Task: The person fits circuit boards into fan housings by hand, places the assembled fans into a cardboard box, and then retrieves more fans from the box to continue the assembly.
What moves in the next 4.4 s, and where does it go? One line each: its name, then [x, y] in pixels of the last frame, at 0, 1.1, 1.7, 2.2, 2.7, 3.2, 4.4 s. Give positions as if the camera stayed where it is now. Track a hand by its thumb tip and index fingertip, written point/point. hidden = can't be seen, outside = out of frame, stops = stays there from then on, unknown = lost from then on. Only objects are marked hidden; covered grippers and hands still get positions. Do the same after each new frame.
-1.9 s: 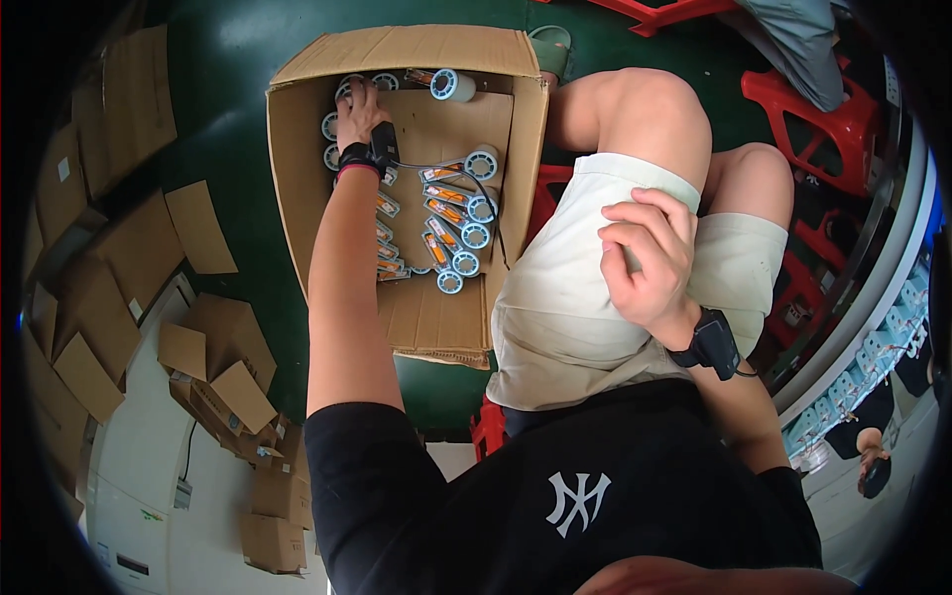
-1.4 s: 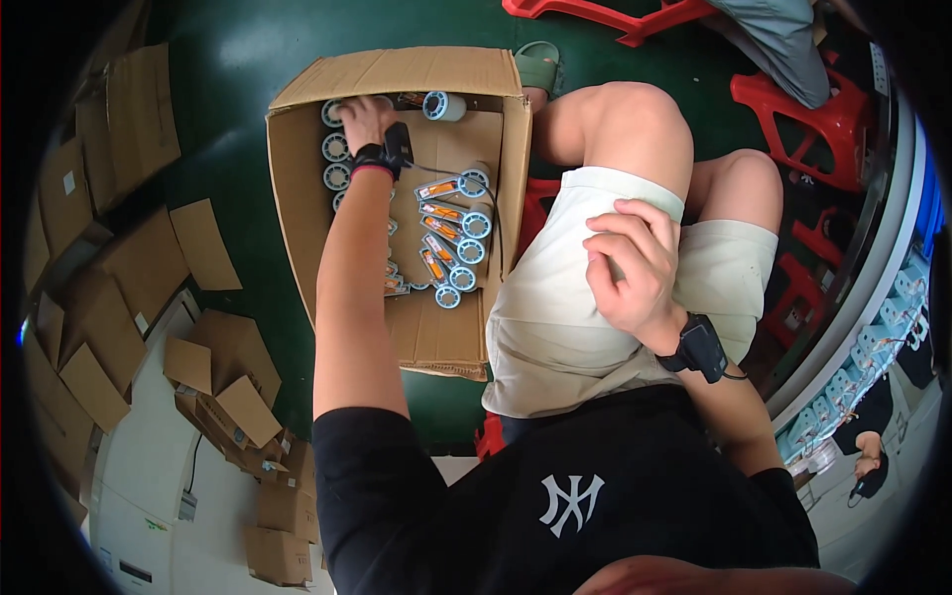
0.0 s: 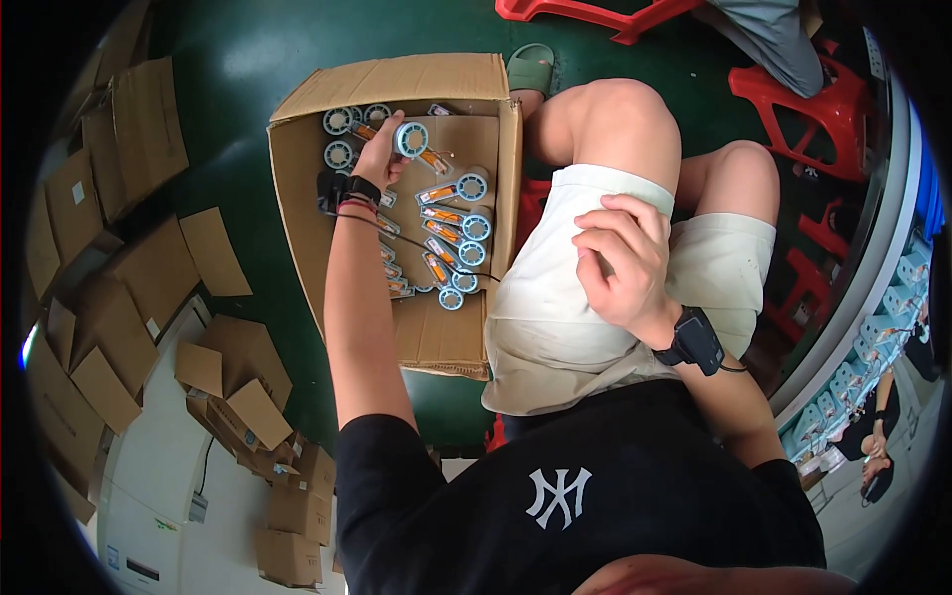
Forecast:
light blue handheld fan: [418, 146] [363, 125] [369, 129] stops
light blue handheld fan: [446, 289] [446, 289] [446, 289] [438, 278] [451, 298] [449, 298] [461, 304]
left hand: [403, 116]/[406, 145] [397, 132]/[392, 122] [433, 169]/[427, 157] [450, 279]/[438, 267] [474, 295]/[450, 290] [475, 290]/[460, 283] [456, 265]/[448, 262]

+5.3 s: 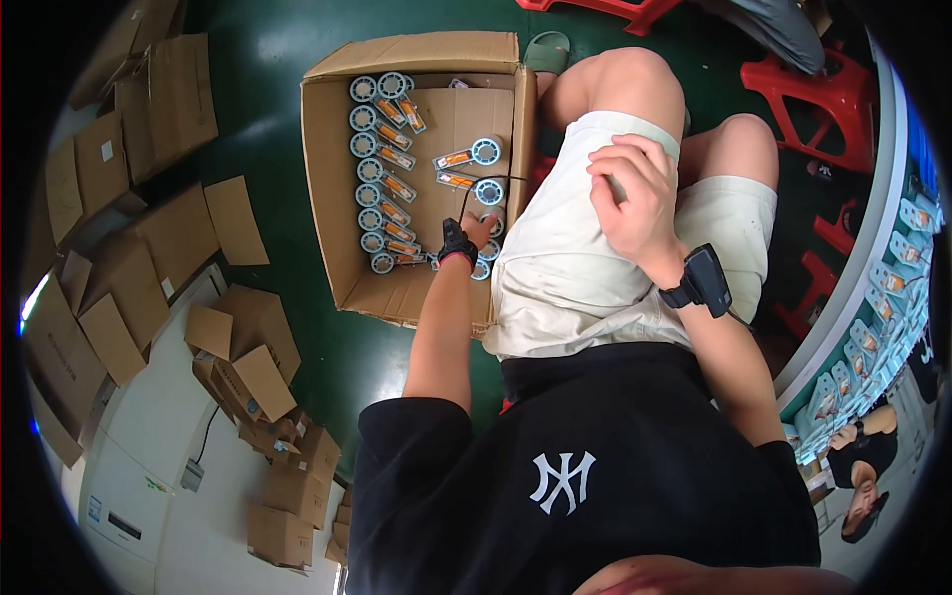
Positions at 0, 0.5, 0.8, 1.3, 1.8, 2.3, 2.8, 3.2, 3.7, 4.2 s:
light blue handheld fan: [474, 153] [474, 153] [474, 153] [474, 153] [483, 149] [513, 171] hidden hidden hidden hidden
light blue handheld fan: [476, 187] [475, 189] [481, 201] [499, 199] [503, 194] hidden hidden hidden hidden hidden
left hand: [498, 219]/[475, 221] [505, 196]/[493, 180] [493, 205]/[474, 191] [502, 203]/[490, 187] [498, 145]/[486, 132] [517, 176]/[508, 168] [470, 139]/[472, 129] [774, 326]/[808, 314] [715, 449]/[751, 444] [727, 439]/[759, 431]
right hand: [604, 177]/[599, 173] [598, 179]/[591, 177] [605, 180]/[598, 177] [605, 182]/[600, 177] [607, 180]/[603, 176] [616, 181]/[611, 177] [732, 297]/[733, 285] [681, 280]/[680, 274] [660, 289]/[663, 288] [647, 260]/[652, 260]

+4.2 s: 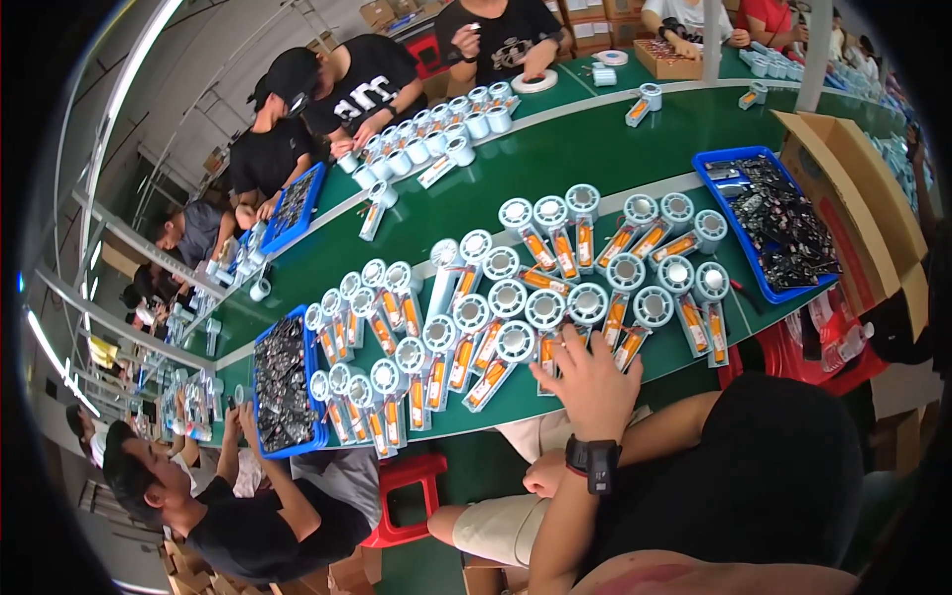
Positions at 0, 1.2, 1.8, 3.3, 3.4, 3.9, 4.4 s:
bunch of four light blue fans: [598, 320] [611, 316] [621, 324] [536, 592] [536, 582] [525, 568] [530, 564]
left hand: [631, 359]/[595, 337] [651, 361]/[614, 339] [654, 372]/[618, 339] [567, 586]/[545, 594] [565, 578]/[543, 585] [553, 570]/[534, 571] [549, 563]/[541, 564]

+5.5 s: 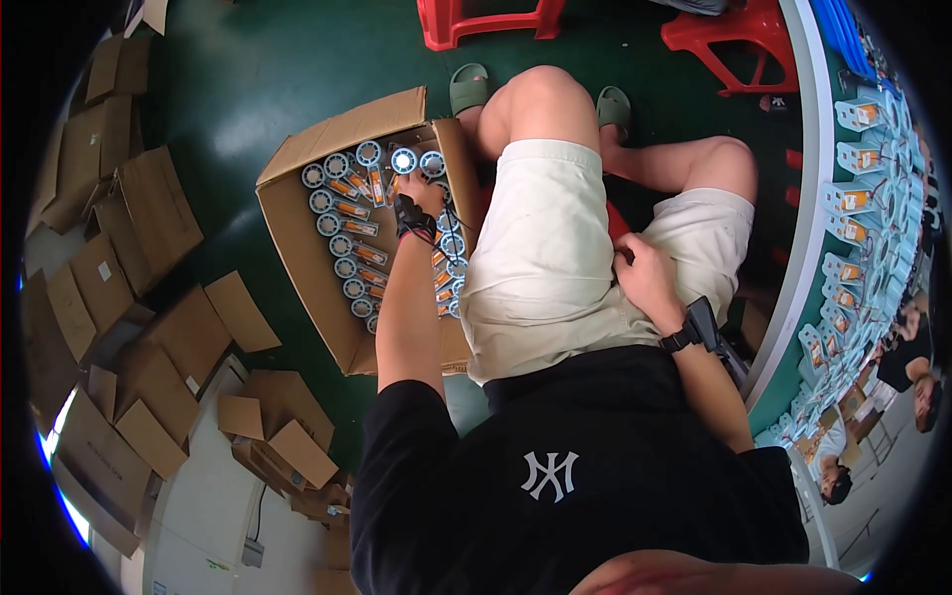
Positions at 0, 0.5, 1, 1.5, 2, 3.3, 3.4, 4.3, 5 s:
bunch of four light blue fans: [409, 173] [410, 171] [413, 156] [406, 162] [404, 162] [410, 153] stops
light blue handheld fan: [802, 345] [802, 345] [802, 345] [802, 345] [802, 345] [802, 345] [802, 345] [802, 345] [789, 369]
left hand: [437, 189]/[423, 175] [428, 191]/[420, 178] [421, 144]/[418, 128] [395, 180]/[382, 177] [387, 168]/[377, 168] [378, 178]/[372, 168] [363, 171]/[361, 158] [789, 339]/[831, 329] [775, 367]/[812, 342]
right hand: [621, 253]/[618, 245] [625, 254]/[622, 247] [624, 253]/[621, 245] [624, 252]/[621, 244] [624, 255]/[620, 245] [620, 250]/[615, 239] [604, 252]/[597, 238] [638, 216]/[647, 195] [633, 202]/[623, 197]

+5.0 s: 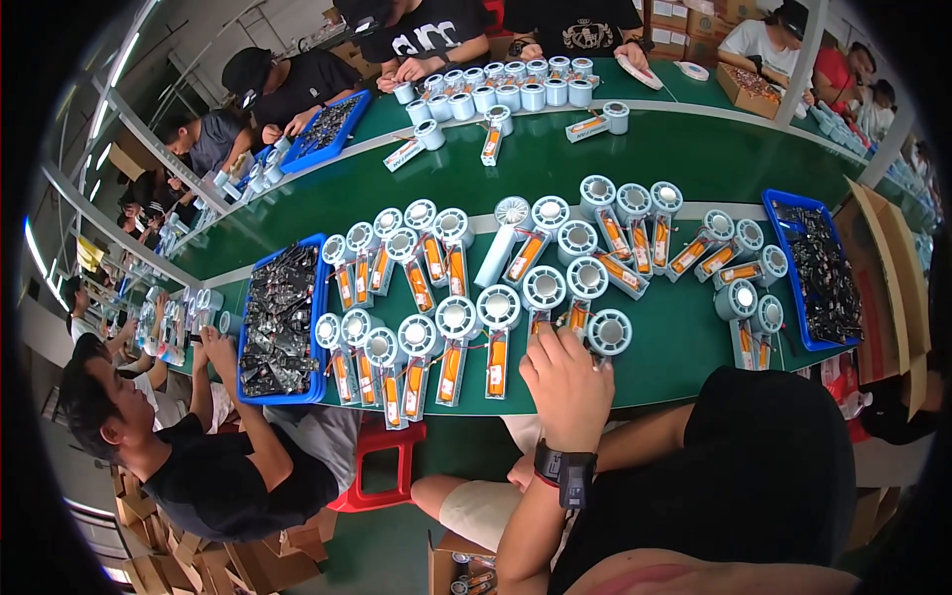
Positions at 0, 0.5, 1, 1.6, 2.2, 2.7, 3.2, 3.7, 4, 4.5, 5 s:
light blue handheld fan: [543, 299] [541, 301] [542, 302] [541, 304] [492, 448] [442, 526] [443, 515] [451, 493] [441, 552] [474, 567] [469, 570]
light blue handheld fan: [583, 290] [581, 291] [584, 290] [577, 288] [523, 445] [445, 502] [448, 479] [451, 445] [460, 454] [473, 439] [469, 443]
light blue handheld fan: [605, 339] [598, 333] [600, 330] [599, 328] [546, 495] [481, 511] [481, 488] [478, 456] [482, 461] [487, 443] [484, 448]
left hand: [604, 361]/[561, 331] [599, 355]/[561, 325] [600, 350]/[558, 314] [595, 352]/[554, 322] [577, 496]/[540, 463] [509, 505]/[467, 509] [510, 490]/[463, 493] [503, 492]/[476, 486] [468, 544]/[451, 557] [493, 558]/[485, 568] [498, 573]/[492, 574]
right hand: [511, 451]/[511, 453] [514, 473]/[519, 480] [519, 476]/[519, 477] [528, 491]/[529, 484] [520, 439]/[512, 453] [481, 492]/[464, 498] [494, 504]/[472, 492] [490, 475]/[468, 462] [491, 480]/[473, 470] [490, 458]/[482, 452] [486, 465]/[480, 455]

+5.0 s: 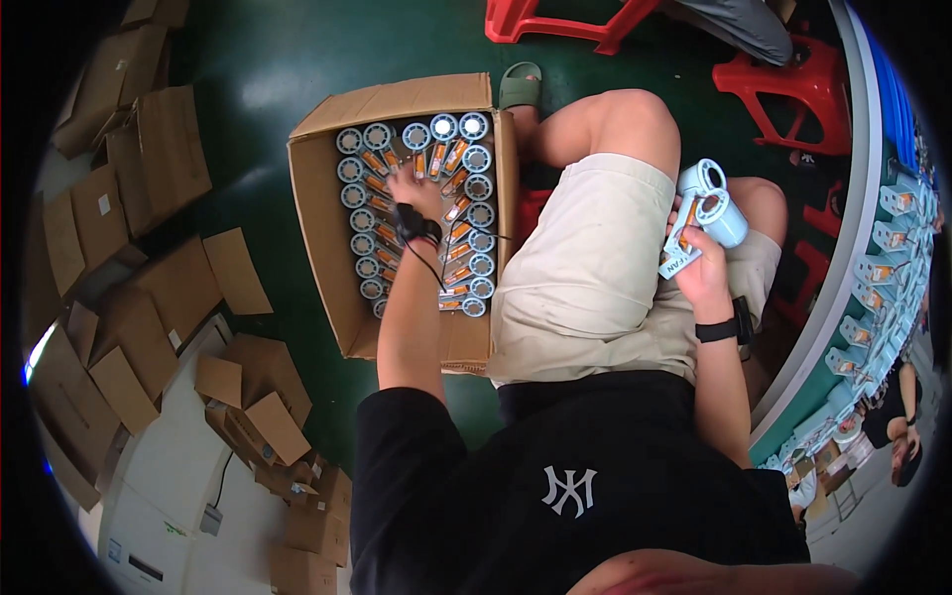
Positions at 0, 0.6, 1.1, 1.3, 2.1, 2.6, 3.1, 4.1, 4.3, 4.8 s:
light blue handheld fan: [698, 187] [521, 249] [465, 190] [420, 169] [397, 161] [359, 189] [385, 184] [412, 182] stops
light blue handheld fan: [710, 228] [570, 294] [535, 265] [545, 255] [543, 241] [536, 243] [536, 241] [542, 232] [539, 232] [536, 219]
left hand: [419, 176]/[412, 167] [526, 268]/[542, 239] [469, 201]/[487, 165] [441, 167]/[440, 160] [422, 155]/[409, 152] [364, 168]/[326, 187] [369, 181]/[377, 199] [407, 181]/[419, 200] [405, 185]/[414, 192] [427, 192]/[427, 188]
right hand: [688, 227]/[677, 197] [564, 340]/[548, 313] [539, 295]/[533, 263] [542, 294]/[534, 262] [539, 290]/[531, 260] [533, 294]/[525, 263] [532, 294]/[525, 257] [534, 285]/[537, 261] [532, 284]/[534, 257] [530, 267]/[526, 245]

